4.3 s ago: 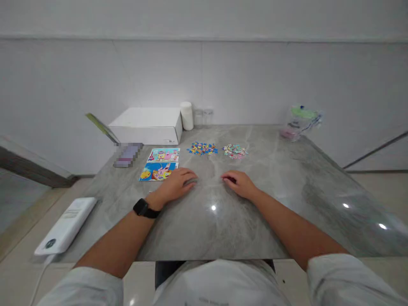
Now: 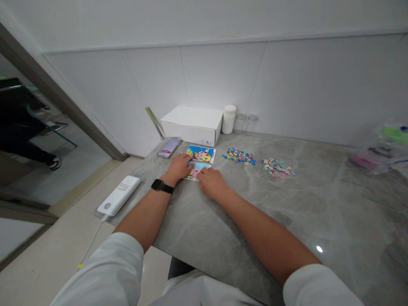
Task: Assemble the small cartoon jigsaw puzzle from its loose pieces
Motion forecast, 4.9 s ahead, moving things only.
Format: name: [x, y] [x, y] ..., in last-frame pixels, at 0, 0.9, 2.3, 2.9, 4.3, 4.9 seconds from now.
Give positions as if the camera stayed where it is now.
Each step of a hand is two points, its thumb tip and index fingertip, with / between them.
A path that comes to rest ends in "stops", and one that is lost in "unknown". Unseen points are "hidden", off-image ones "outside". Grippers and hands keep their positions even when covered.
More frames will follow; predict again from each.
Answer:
pile of pastel puzzle pieces: [278, 167] [278, 167] [278, 167] [275, 167] [280, 193] [283, 195]
left hand: [193, 164]/[193, 159] [195, 162]/[193, 158] [207, 150]/[207, 146] [267, 173]/[273, 157] [275, 207]/[279, 191] [271, 193]/[280, 188]
right hand: [200, 180]/[199, 178] [198, 179]/[200, 175] [246, 146]/[243, 145] [294, 176]/[293, 163] [291, 205]/[281, 184] [299, 184]/[295, 183]

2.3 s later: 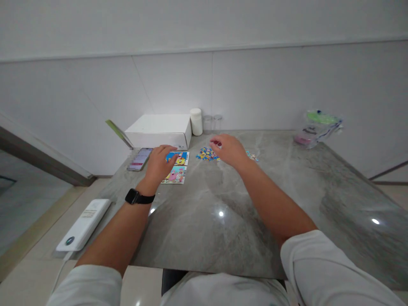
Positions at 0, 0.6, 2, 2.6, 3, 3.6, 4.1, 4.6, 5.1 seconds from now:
pile of pastel puzzle pieces: [251, 156] [244, 158] [251, 179] [252, 180] [251, 180] [251, 180] [254, 181] [263, 181] [269, 180]
left hand: [177, 154]/[177, 150] [236, 164]/[238, 150] [247, 192]/[248, 178] [242, 181]/[248, 175] [239, 159]/[243, 154] [242, 172]/[247, 171] [244, 188]/[248, 182] [251, 184]/[256, 183] [254, 188]/[255, 184]
right hand: [211, 144]/[210, 144] [258, 162]/[256, 151] [259, 187]/[249, 171] [263, 168]/[260, 167] [271, 177]/[265, 175] [266, 179]/[259, 176] [257, 185]/[252, 175] [266, 185]/[260, 178] [271, 177]/[268, 173]

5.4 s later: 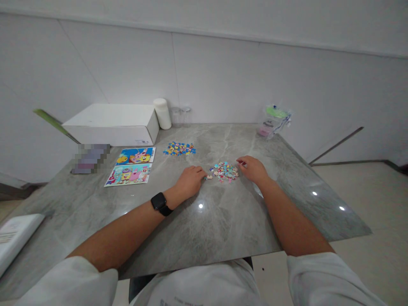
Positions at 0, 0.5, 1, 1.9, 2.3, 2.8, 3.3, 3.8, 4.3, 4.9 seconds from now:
red, white and teal puzzle piece: hidden hidden hidden [186, 170] [189, 170] [190, 173] [179, 177] [168, 181] stops
left hand: [201, 178]/[207, 178] [197, 180]/[206, 174] [186, 176]/[192, 171] [182, 168]/[182, 172] [187, 173]/[187, 177] [185, 176]/[189, 177] [179, 169]/[179, 172] [167, 179]/[163, 183] [158, 164]/[156, 168] [189, 181]/[187, 182]
right hand: [239, 164]/[236, 162] [218, 175]/[218, 174] [211, 168]/[210, 170] [188, 176]/[188, 167] [191, 170]/[193, 167] [193, 169]/[194, 168] [200, 161]/[198, 158] [211, 159]/[209, 159] [211, 178]/[210, 176] [193, 176]/[193, 177]

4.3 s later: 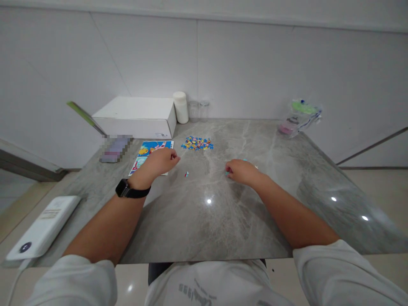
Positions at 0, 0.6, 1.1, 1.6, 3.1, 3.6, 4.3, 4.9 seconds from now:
mint green puzzle piece: hidden [210, 173] [207, 172] [188, 160] hidden [188, 162] stops
purple puzzle piece: hidden hidden hidden hidden hidden hidden [211, 167] [206, 177]
left hand: [178, 158]/[175, 161] [209, 176]/[206, 177] [205, 175]/[205, 177] [186, 161]/[185, 164] [188, 176]/[187, 174] [181, 158]/[181, 159] [198, 174]/[199, 169] [203, 184]/[205, 177]
right hand: [229, 175]/[228, 172] [212, 172]/[212, 172] [209, 172]/[209, 173] [213, 170]/[207, 170] [235, 154]/[232, 154] [232, 168]/[229, 167] [211, 167]/[211, 167] [205, 179]/[207, 175]

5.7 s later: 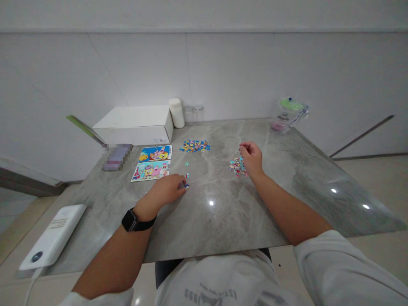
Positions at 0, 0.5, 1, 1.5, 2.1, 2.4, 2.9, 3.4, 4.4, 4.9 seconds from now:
turquoise puzzle piece: hidden hidden hidden [222, 159] [219, 162] [218, 163] [217, 165] [217, 165] [202, 163] [198, 162]
left hand: [185, 189]/[186, 186] [185, 186]/[182, 186] [187, 188]/[185, 187] [187, 188]/[186, 189] [186, 190]/[188, 188] [180, 184]/[184, 183] [186, 188]/[188, 187] [186, 188]/[187, 187] [184, 186]/[180, 186] [183, 173]/[185, 167]
right hand: [241, 147]/[240, 146] [233, 159]/[230, 158] [234, 162]/[231, 161] [222, 159]/[223, 158] [220, 162]/[220, 161] [219, 163]/[220, 162] [219, 165]/[218, 164] [218, 165]/[219, 163] [205, 162]/[202, 157] [204, 159]/[201, 158]

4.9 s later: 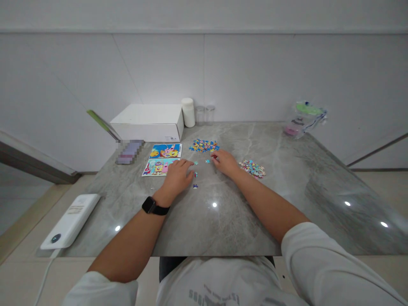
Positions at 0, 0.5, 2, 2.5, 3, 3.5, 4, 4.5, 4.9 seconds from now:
left hand: [193, 171]/[194, 165] [202, 171]/[197, 165] [207, 173]/[212, 170] [250, 181]/[254, 173] [237, 160]/[244, 155] [240, 164]/[239, 165] [237, 160]/[235, 161] [239, 162]/[239, 162] [255, 165]/[253, 167]
right hand: [213, 160]/[210, 158] [209, 164]/[207, 162] [260, 169]/[256, 166] [265, 175]/[262, 170] [269, 167]/[265, 165] [267, 167]/[261, 165] [267, 168]/[265, 166] [273, 167]/[273, 168] [264, 163]/[262, 167]

